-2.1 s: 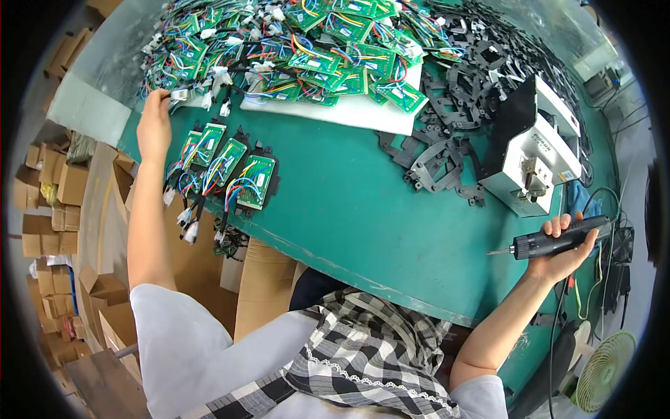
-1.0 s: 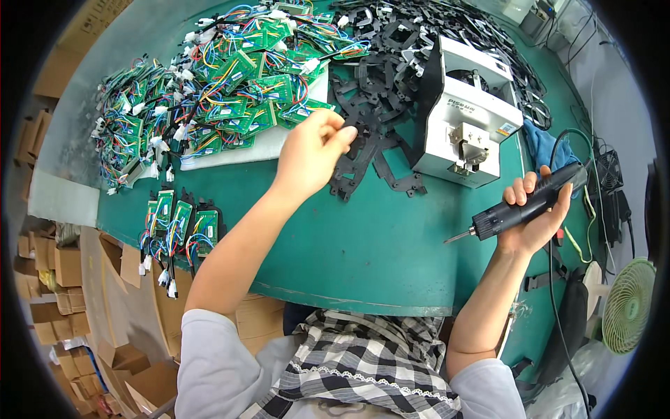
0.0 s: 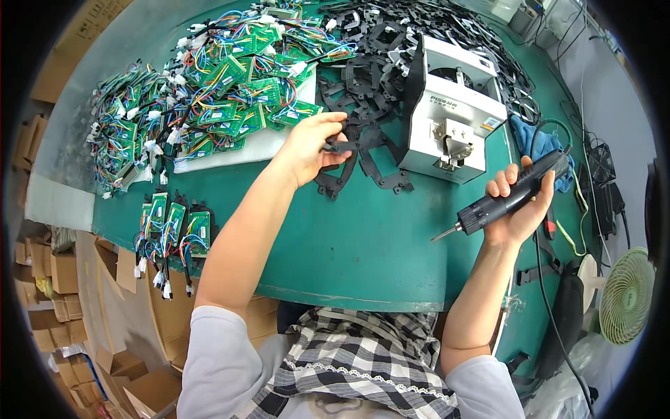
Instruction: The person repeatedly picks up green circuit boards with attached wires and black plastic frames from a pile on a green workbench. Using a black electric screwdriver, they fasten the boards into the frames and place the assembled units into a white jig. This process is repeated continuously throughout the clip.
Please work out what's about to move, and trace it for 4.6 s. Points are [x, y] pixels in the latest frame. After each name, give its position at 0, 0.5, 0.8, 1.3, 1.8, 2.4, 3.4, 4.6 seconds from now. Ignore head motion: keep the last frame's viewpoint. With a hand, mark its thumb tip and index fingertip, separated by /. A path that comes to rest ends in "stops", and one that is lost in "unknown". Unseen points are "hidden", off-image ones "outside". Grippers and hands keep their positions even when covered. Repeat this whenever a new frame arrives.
black electric screwdriver: [513, 195] [510, 195] [505, 193] [507, 194] [528, 181] [546, 127] [514, 191] [547, 131]
black plastic frame: [340, 146] [374, 237] [390, 239] [390, 239] [390, 239] [390, 239] [400, 235] [399, 224]
green circuit board with wires: hidden hidden [225, 85] [328, 136] [383, 234] [383, 228] [387, 238] [388, 232]
left hand: [340, 121]/[345, 118] [388, 219]/[391, 205] [232, 94]/[213, 68] [308, 164]/[293, 125] [374, 258]/[379, 223] [372, 252]/[369, 218] [372, 258]/[375, 229] [374, 252]/[367, 215]
right hand: [553, 176]/[525, 158] [551, 174]/[523, 156] [545, 174]/[520, 159] [541, 176]/[517, 162] [556, 172]/[536, 150] [536, 102]/[535, 91] [507, 188]/[500, 156] [559, 111]/[545, 85]

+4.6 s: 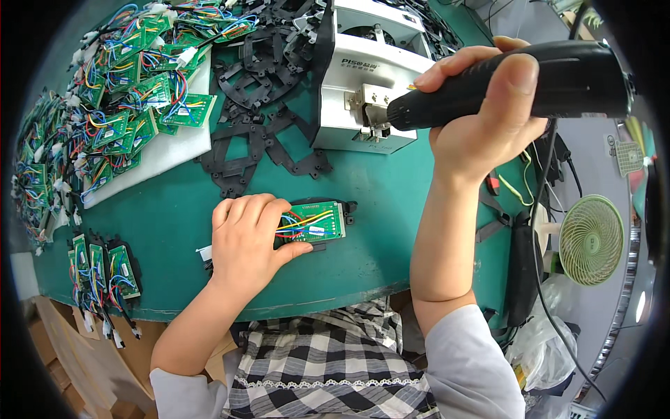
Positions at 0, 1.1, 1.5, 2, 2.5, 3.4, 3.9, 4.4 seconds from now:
black electric screwdriver: [505, 89] [438, 184] [439, 211] [495, 93] [481, 103] [312, 125] [512, 99] [463, 109]
black plastic frame: [319, 222] [311, 229] [311, 227] [315, 220] [306, 224] [285, 235] [311, 225] [304, 226]
left hand: [302, 247]/[284, 210] [298, 251]/[286, 208] [296, 249]/[287, 208] [294, 249]/[282, 220] [299, 249]/[289, 220] [295, 247]/[288, 221] [291, 238]/[285, 222] [287, 231]/[286, 219]
right hand: [531, 67]/[496, 35] [438, 203]/[419, 136] [432, 245]/[413, 157] [540, 66]/[499, 40] [502, 58]/[487, 36] [253, 176]/[282, 99] [564, 78]/[526, 42] [509, 65]/[452, 44]

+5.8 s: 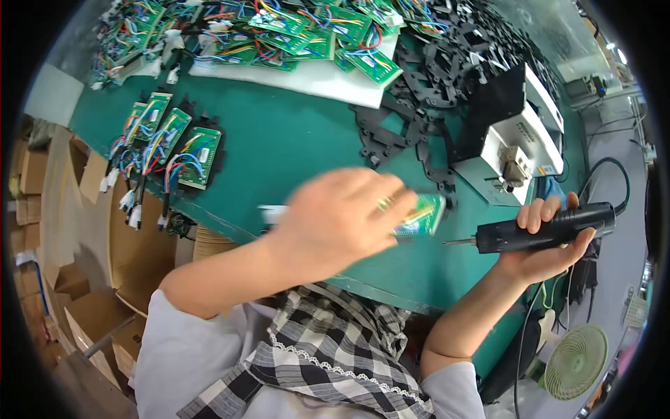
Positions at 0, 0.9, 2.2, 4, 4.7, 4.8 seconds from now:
black electric screwdriver: [544, 229] [538, 233] [561, 237] [555, 225] [596, 212] [594, 208]
black plastic frame: [388, 124] [388, 128] [419, 233] stops
green circuit board with wires: [374, 65] [374, 65] [419, 60] [417, 233] stops
left hand: [382, 243]/[403, 200] [396, 138]/[408, 96] [408, 72]/[392, 51] [398, 254]/[414, 220] [386, 257]/[410, 205] [388, 258]/[408, 205]
right hand: [593, 236]/[573, 190] [576, 236]/[561, 204] [592, 245]/[580, 212] [544, 230]/[538, 185] [627, 211]/[614, 181] [623, 202]/[611, 175]

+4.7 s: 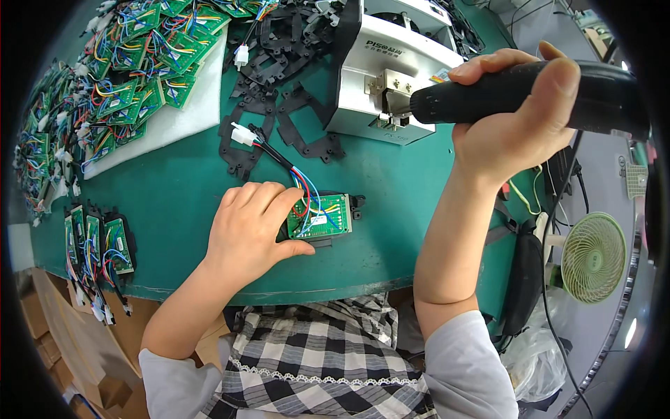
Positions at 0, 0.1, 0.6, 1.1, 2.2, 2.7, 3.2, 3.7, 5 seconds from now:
black electric screwdriver: [523, 94] [517, 89] [468, 175] [453, 210] [396, 111] [363, 106] [537, 95] [474, 130] [411, 166]
left hand: [305, 254]/[298, 195] [307, 253]/[296, 196] [308, 246]/[291, 197] [306, 247]/[293, 196] [308, 239]/[294, 187] [312, 228]/[296, 178] [302, 230]/[304, 182] [306, 231]/[305, 184] [312, 227]/[306, 201]
right hand: [571, 70]/[535, 41] [557, 57]/[526, 37] [497, 189]/[453, 108] [424, 254]/[413, 141] [387, 85]/[367, 49] [289, 144]/[317, 72] [594, 80]/[554, 49] [538, 119]/[472, 57] [495, 146]/[413, 84]

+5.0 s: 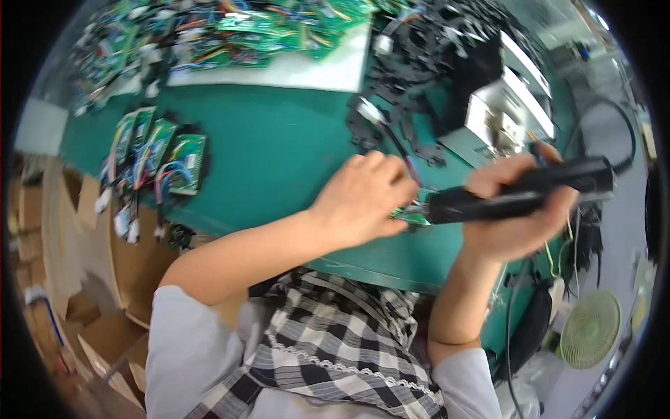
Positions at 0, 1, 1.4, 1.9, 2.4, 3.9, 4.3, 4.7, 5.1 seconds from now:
black electric screwdriver: [520, 193] [527, 200] [530, 203] [538, 211] [536, 211] [565, 207] [602, 171] [595, 166] [578, 179]
black plastic frame: hidden hidden [431, 42] [413, 214] [427, 217] stops
green circuit board with wires: hidden hidden hidden hidden hidden [395, 196] [400, 197] [407, 194] [415, 210]
left hand: [398, 220]/[406, 195] [385, 63]/[384, 61] [404, 47]/[413, 40] [403, 251]/[401, 225] [389, 256]/[412, 230] [379, 229]/[392, 175] [377, 221]/[393, 180] [381, 214]/[390, 178] [388, 225]/[401, 193]
right hand: [577, 196]/[534, 138] [560, 194]/[540, 172] [561, 198]/[542, 176] [570, 212]/[554, 184] [569, 210]/[551, 182] [590, 213]/[574, 178] [621, 174]/[607, 137] [614, 160]/[600, 131] [604, 168]/[588, 138]

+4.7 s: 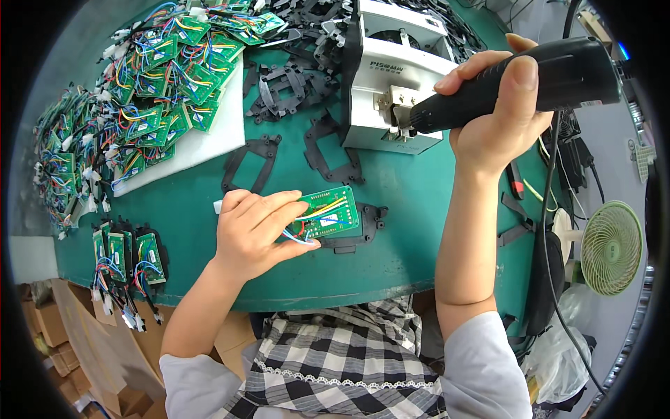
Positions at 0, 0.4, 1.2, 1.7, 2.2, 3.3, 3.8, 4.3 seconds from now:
black electric screwdriver: [513, 87] [497, 115] [469, 155] [466, 159] [500, 89] [457, 204] [508, 91] [410, 119]
green circuit board with wires: [327, 214] [341, 224] [344, 225] [343, 223] [344, 221] stops
left hand: [311, 241]/[300, 208] [323, 248]/[317, 216] [326, 246]/[324, 220] [326, 251]/[324, 218] [322, 250]/[323, 216] [325, 244]/[323, 210] [324, 245]/[314, 214] [320, 239]/[318, 214]
right hand: [530, 66]/[506, 38] [520, 84]/[496, 56] [470, 157]/[453, 105] [483, 159]/[460, 106] [531, 49]/[504, 34] [437, 231]/[428, 144] [550, 56]/[519, 35] [463, 92]/[395, 53]

